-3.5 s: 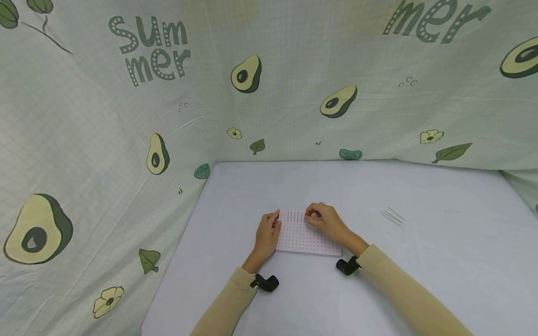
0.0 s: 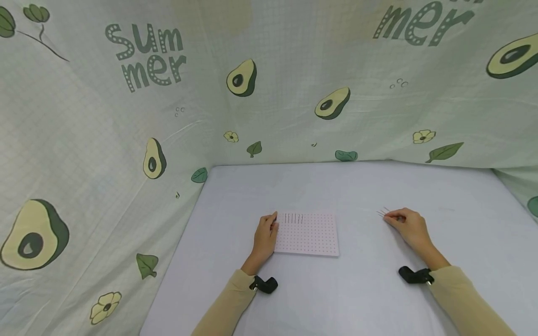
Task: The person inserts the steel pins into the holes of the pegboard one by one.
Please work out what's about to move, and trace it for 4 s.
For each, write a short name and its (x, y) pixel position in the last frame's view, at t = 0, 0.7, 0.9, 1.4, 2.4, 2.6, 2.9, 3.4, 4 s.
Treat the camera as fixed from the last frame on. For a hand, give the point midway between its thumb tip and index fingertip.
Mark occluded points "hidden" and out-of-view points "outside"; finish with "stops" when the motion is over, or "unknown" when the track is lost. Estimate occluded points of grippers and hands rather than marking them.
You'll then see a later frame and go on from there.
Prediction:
thin steel pin: (382, 216) (383, 218) (384, 218) (384, 219) (386, 215) (389, 214) (393, 210) (384, 209) (360, 211)
right hand: (392, 219) (393, 221) (392, 221) (393, 222) (393, 218) (397, 215) (402, 212) (391, 209) (366, 211)

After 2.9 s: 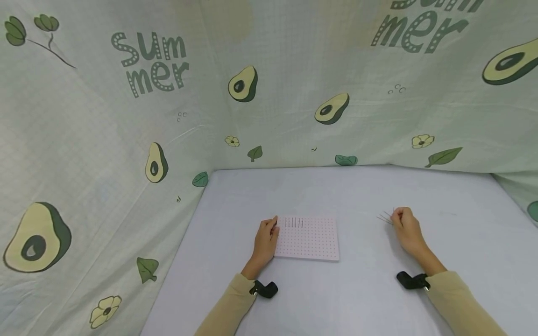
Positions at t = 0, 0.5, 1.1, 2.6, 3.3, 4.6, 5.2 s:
thin steel pin: (393, 214) (384, 212) (360, 214) (312, 218) (305, 222) stops
right hand: (402, 216) (391, 213) (366, 215) (315, 217) (308, 222) (318, 219) (343, 212)

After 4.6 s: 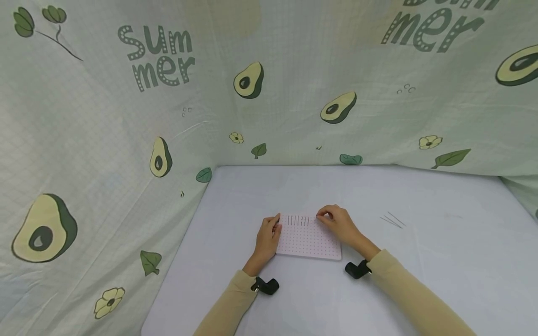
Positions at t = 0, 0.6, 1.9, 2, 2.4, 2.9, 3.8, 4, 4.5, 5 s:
right hand: (320, 219) (346, 214) (394, 219) (396, 220) (398, 222) (395, 225) (395, 227) stops

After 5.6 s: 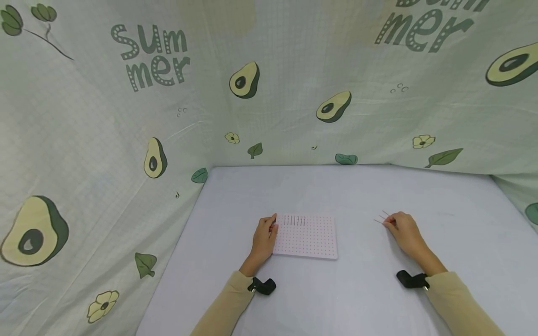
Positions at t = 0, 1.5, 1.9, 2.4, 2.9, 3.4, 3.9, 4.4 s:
thin steel pin: (382, 222) (366, 210) (346, 213) (324, 216) (311, 218) stops
right hand: (391, 226) (372, 212) (351, 215) (328, 217) (315, 219) (311, 220) stops

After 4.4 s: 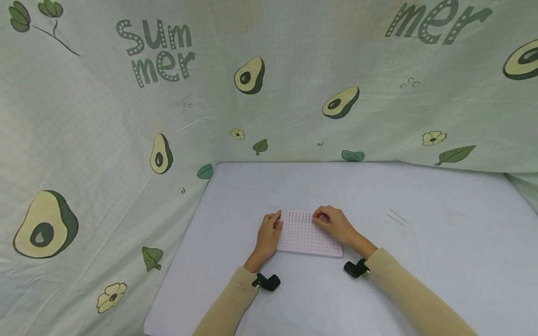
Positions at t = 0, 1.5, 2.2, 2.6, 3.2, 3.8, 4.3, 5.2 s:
right hand: (316, 222) (361, 210) (393, 211) (401, 215) (401, 219) (401, 222) (401, 222) (397, 215)

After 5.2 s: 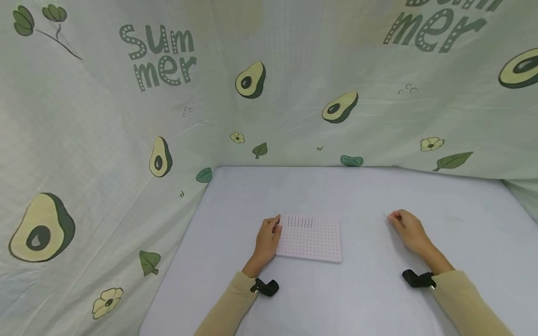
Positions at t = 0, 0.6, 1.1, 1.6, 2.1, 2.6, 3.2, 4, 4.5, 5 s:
thin steel pin: (388, 217) (375, 213) (359, 215) (340, 213) (326, 217) (318, 220) stops
right hand: (396, 219) (382, 214) (364, 214) (346, 214) (331, 217) (322, 221) (320, 222) (317, 224) (320, 223) (336, 217)

